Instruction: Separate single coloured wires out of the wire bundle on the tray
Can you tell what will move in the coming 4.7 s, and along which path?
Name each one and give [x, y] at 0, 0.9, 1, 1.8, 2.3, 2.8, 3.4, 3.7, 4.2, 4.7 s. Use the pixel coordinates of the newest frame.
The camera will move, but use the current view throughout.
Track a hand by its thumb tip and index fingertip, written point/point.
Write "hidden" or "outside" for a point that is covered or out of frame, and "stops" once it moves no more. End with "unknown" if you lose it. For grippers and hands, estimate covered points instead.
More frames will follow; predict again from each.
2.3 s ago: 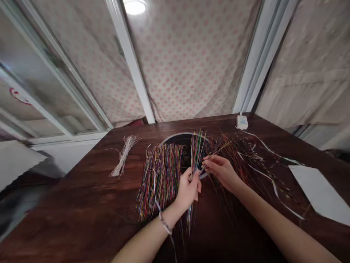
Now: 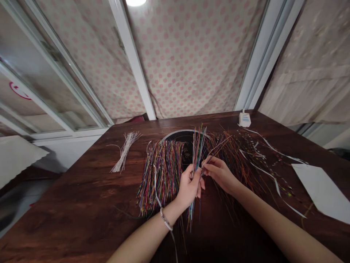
few dark purple wires: [206, 164] [207, 169] [209, 168] [227, 159] hidden hidden hidden hidden hidden hidden
left hand: [202, 169]/[202, 173] [200, 167]/[200, 171] [200, 166]/[199, 170] [196, 165]/[196, 168] [196, 165]/[196, 167] [202, 169]/[201, 170] [201, 169]/[201, 172] [201, 170]/[202, 175] stops
right hand: [205, 165]/[206, 167] [209, 158]/[207, 168] [213, 155]/[214, 170] [223, 155]/[223, 150] [223, 151]/[224, 143] [204, 162]/[203, 163] [201, 166]/[200, 163] [201, 165]/[200, 165] [202, 165]/[201, 167] [203, 165]/[205, 167]

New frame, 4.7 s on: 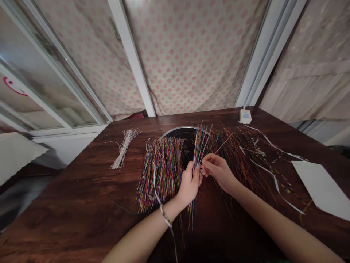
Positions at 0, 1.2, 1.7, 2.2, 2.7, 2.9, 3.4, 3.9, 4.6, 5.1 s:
right hand: [202, 161]/[205, 163] [200, 164]/[204, 162] [201, 164]/[202, 157] [202, 160]/[201, 157] [206, 158]/[207, 166] [202, 161]/[203, 164] [202, 161]/[202, 163] [202, 161]/[201, 163] [202, 162]/[204, 164] [200, 165]/[200, 165]

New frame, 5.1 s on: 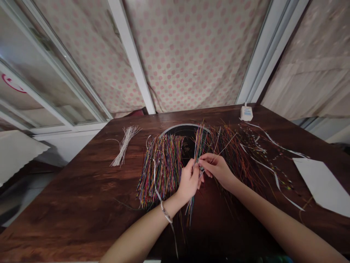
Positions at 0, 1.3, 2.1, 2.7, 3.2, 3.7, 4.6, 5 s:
small bunch of multicoloured wires: [195, 167] [194, 168] [194, 168] [196, 169] [193, 173] [192, 172] [191, 173] [186, 171]
few white wires: [212, 160] [210, 159] [209, 159] [210, 156] [211, 153] [211, 154] [233, 149] [241, 148]
left hand: [200, 164]/[201, 170] [202, 164]/[202, 166] [202, 164]/[201, 166] [205, 165]/[204, 164] [197, 161]/[200, 162] [203, 166]/[199, 163] [201, 164]/[194, 164] [192, 160]/[184, 163]
right hand: [200, 162]/[200, 162] [204, 157]/[205, 159] [204, 158]/[206, 157] [214, 149]/[210, 157] [209, 150]/[206, 158] [207, 152]/[206, 159] [239, 136]/[235, 143] [247, 132]/[243, 140]

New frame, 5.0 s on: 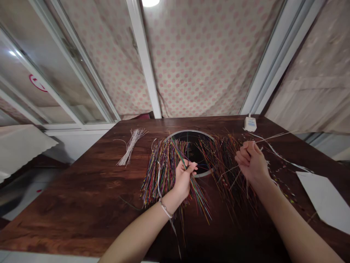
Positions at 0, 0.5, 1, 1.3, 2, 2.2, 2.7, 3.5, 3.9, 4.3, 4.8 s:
small bunch of multicoloured wires: [190, 175] [200, 178] [202, 179] [203, 179] [201, 178] [202, 180] [206, 179] stops
few white wires: [244, 156] [226, 164] [217, 171] [216, 171] [220, 164] [221, 162] [219, 164] [218, 164] [218, 164] [217, 165] [227, 162]
left hand: [196, 164]/[188, 167] [204, 168]/[202, 164] [205, 169]/[209, 168] [209, 173]/[211, 172] [207, 170]/[206, 170] [209, 171]/[208, 172] [207, 170]/[211, 172] [206, 170]/[208, 172] [206, 170]/[208, 172] [204, 167]/[205, 170] [202, 165]/[202, 165]
right hand: [250, 141]/[247, 149] [217, 157]/[219, 158] [202, 166]/[203, 169] [204, 166]/[203, 165] unknown

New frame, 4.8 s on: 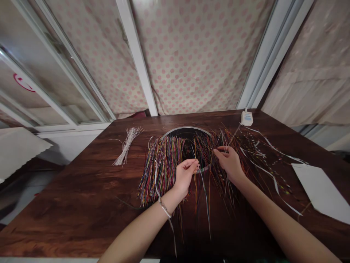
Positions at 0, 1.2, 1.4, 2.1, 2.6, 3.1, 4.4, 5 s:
small bunch of multicoloured wires: [201, 178] [205, 185] stops
few white wires: [224, 157] [219, 162] [219, 161] [220, 161] [215, 163] [228, 159] [214, 158] [228, 154]
left hand: [199, 162]/[199, 161] [207, 170]/[210, 166] [210, 171]/[213, 176] [208, 169]/[211, 173] [204, 166]/[204, 169] [202, 166]/[203, 168] [209, 170]/[217, 177] [212, 175]/[214, 187]
right hand: [214, 151]/[215, 151] [209, 156]/[207, 159] [208, 155]/[207, 157] [208, 156]/[206, 159] [202, 164]/[201, 165] [215, 152]/[215, 153] [217, 149]/[209, 160] [233, 140]/[229, 152]

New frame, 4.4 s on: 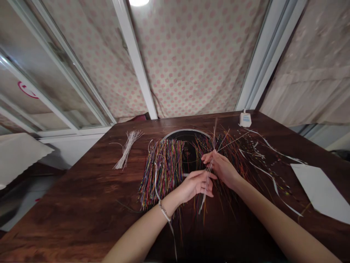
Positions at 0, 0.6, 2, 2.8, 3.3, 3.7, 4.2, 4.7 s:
few white wires: [212, 160] [226, 155] [226, 155] [223, 156] [221, 154] [218, 158] [218, 153] [134, 141]
left hand: [207, 172]/[216, 179] [211, 177]/[213, 189] [211, 177]/[215, 188] [205, 171]/[208, 178] [203, 169]/[207, 171] [208, 172]/[215, 182] [206, 168]/[214, 181] [143, 147]/[147, 151]
right hand: [215, 151]/[208, 162] [230, 142]/[227, 153] [229, 143]/[227, 153] [224, 145]/[221, 157] [221, 147]/[217, 157] [219, 148]/[216, 158] [220, 143]/[216, 153] [215, 140]/[214, 136]

